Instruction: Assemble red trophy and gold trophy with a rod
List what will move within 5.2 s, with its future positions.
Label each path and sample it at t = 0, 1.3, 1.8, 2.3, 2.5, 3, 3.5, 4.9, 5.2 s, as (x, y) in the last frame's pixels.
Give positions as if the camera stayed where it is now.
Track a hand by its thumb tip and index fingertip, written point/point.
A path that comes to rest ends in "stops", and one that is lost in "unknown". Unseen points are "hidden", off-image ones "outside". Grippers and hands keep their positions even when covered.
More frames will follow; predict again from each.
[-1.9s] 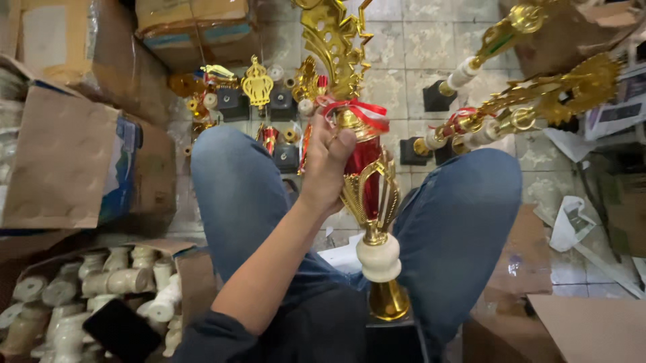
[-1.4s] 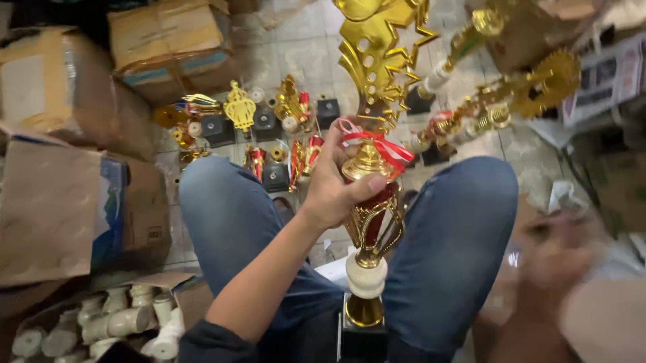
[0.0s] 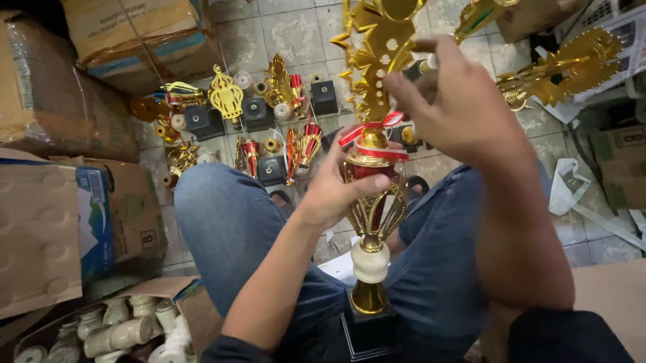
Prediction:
red and gold trophy with star topper, ribbon and black base: (371, 197) (386, 194) (384, 191) (380, 192) (375, 190) (375, 193) (371, 194) (438, 8) (451, 30)
left hand: (386, 181)/(372, 127) (399, 177)/(401, 148) (397, 175)/(393, 143) (392, 175)/(384, 134) (384, 172)/(379, 138) (389, 167)/(384, 138) (381, 167)/(372, 138) (403, 152)/(379, 110) (410, 148)/(386, 97)
right hand: (384, 79)/(411, 50) (386, 64)/(395, 56) (387, 66)/(387, 47) (390, 64)/(387, 53) (387, 78)/(385, 70) (394, 76)/(389, 60) (395, 77)/(382, 66) (384, 79)/(408, 69) (392, 91)/(424, 55)

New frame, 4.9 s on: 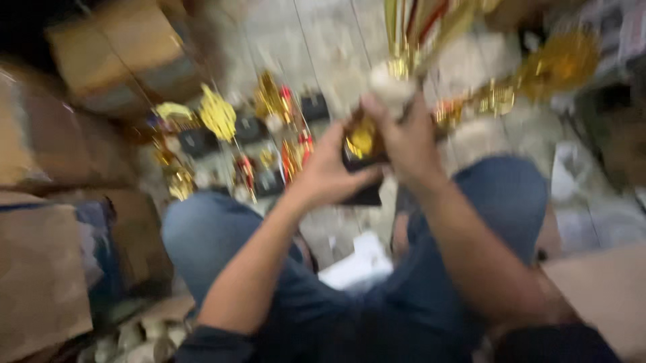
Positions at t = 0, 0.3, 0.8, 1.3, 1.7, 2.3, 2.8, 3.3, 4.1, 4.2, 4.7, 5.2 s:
red and gold trophy with star topper, ribbon and black base: (409, 25) (422, 49) (413, 50) (422, 54) (429, 61) (490, 108) (485, 113) (474, 102) (507, 92) (509, 93) (513, 78) (519, 105)
left hand: (388, 169)/(361, 128) (393, 167)/(368, 114) (407, 183)/(382, 113) (407, 179)/(391, 121) (408, 175)/(390, 124) (386, 141)/(334, 93) (389, 154)/(359, 103) (397, 162)/(378, 117) (402, 167)/(389, 118) (402, 166)/(390, 118) (405, 174)/(395, 124) (396, 155)/(361, 94)
right hand: (362, 99)/(387, 84) (370, 112)/(398, 74) (360, 127)/(373, 98) (368, 128)/(374, 103) (370, 126)/(377, 102) (419, 114)/(398, 108) (423, 121)/(403, 122) (419, 106)/(405, 128) (448, 85)/(429, 128) (450, 83)/(435, 128) (465, 74)/(443, 115) (439, 104)/(437, 134)

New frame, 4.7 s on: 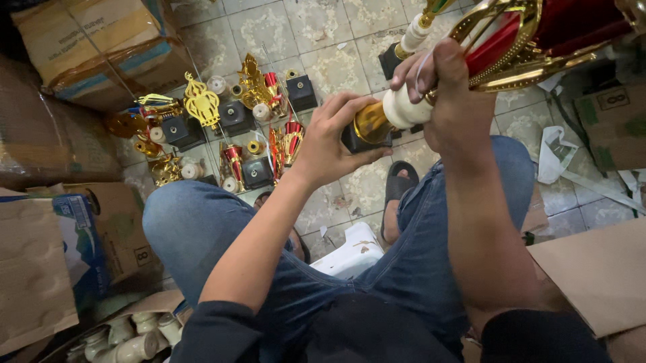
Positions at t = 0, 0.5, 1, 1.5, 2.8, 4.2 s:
red and gold trophy with star topper, ribbon and black base: (495, 48) (501, 77) (502, 141) (518, 103) (463, 48) (470, 48)
left hand: (390, 154)/(379, 102) (382, 135)/(344, 73) (380, 131)/(349, 83) (383, 133)/(363, 91) (387, 135)/(365, 96) (383, 130)/(356, 97)
right hand: (445, 43)/(425, 89) (421, 78)/(419, 109) (421, 153)/(409, 156) (451, 114)/(425, 135) (411, 42)/(400, 66) (418, 37)/(405, 67)

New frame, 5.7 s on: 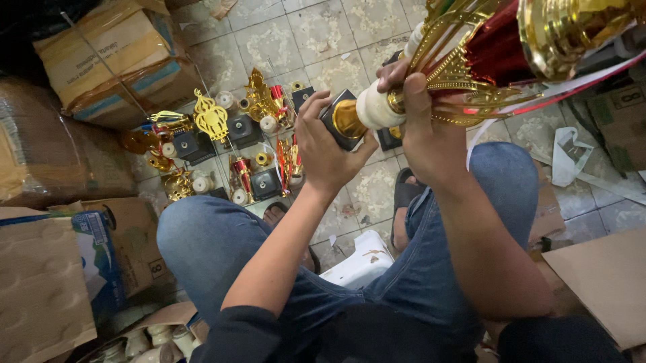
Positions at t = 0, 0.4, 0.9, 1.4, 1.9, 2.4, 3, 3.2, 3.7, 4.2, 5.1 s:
red and gold trophy with star topper, ribbon and black base: (466, 69) (461, 63) (398, 78) (391, 103) (387, 106) (388, 106) (391, 96) (392, 93) (379, 93) (375, 93) (364, 64)
left hand: (369, 130)/(329, 103) (373, 133)/(337, 105) (395, 169)/(378, 138) (402, 164)/(389, 143) (406, 170)/(395, 147) (404, 167)/(392, 144) (352, 132)/(394, 142) (362, 158)/(401, 156) (370, 183)/(404, 158) (361, 173)/(405, 160) (357, 181)/(371, 174)
right hand: (414, 77)/(388, 83) (406, 77)/(385, 83) (373, 92)/(349, 89) (379, 68)/(384, 62) (373, 69)/(368, 73) (373, 69)/(379, 69) (399, 52)/(401, 53) (399, 51)/(380, 67) (390, 48)/(358, 64) (382, 46)/(353, 61) (379, 75)/(354, 127)

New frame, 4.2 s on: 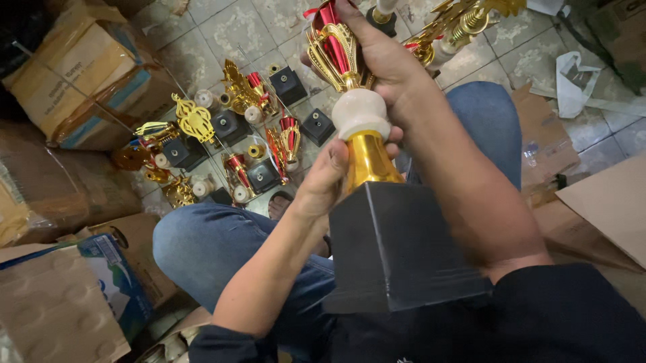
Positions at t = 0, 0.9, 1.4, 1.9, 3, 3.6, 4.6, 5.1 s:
red and gold trophy with star topper, ribbon and black base: (340, 58) (317, 28) (317, 19) (277, 69) (245, 78) (230, 82) (230, 78) (252, 83)
left hand: (338, 148)/(386, 124) (341, 156)/(355, 146) (330, 132)/(371, 129) (271, 71)/(296, 120) (250, 74)/(265, 80) (218, 72)/(250, 69) (266, 74)/(272, 97) (285, 87)/(287, 103)
right hand: (339, 4)/(314, 28) (330, 36)/(317, 101) (309, 50)/(306, 62) (281, 91)/(277, 111) (291, 170)/(300, 167) (291, 148)/(317, 163) (287, 156)/(284, 159) (290, 161)/(310, 155)

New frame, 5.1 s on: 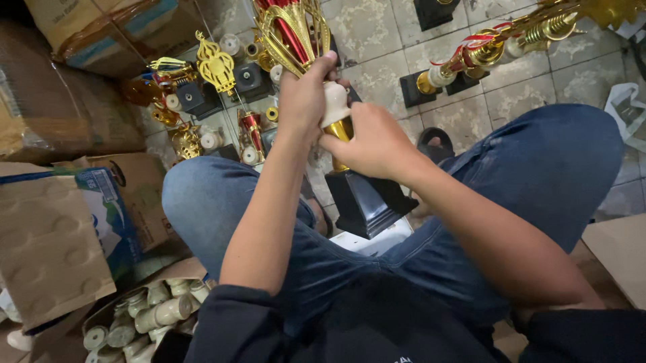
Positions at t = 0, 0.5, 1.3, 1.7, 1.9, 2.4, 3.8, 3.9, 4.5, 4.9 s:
red and gold trophy with star topper, ribbon and black base: (299, 42) (314, 47) (313, 48) (307, 28) (297, 23) (291, 22) (415, 101) (406, 97) (431, 124) (414, 108)
left hand: (334, 55)/(331, 74) (347, 59)/(347, 79) (339, 55)/(331, 71) (322, 40)/(320, 61) (303, 34)/(305, 54) (317, 32)/(322, 52) (431, 123)/(417, 131) (428, 120)/(418, 128) (455, 170)/(454, 136) (446, 170)/(445, 117)
right hand: (322, 140)/(343, 138) (335, 139)/(351, 146) (360, 87)/(354, 107) (358, 115)/(337, 136) (355, 129)/(335, 140) (365, 115)/(351, 113) outside outside outside outside

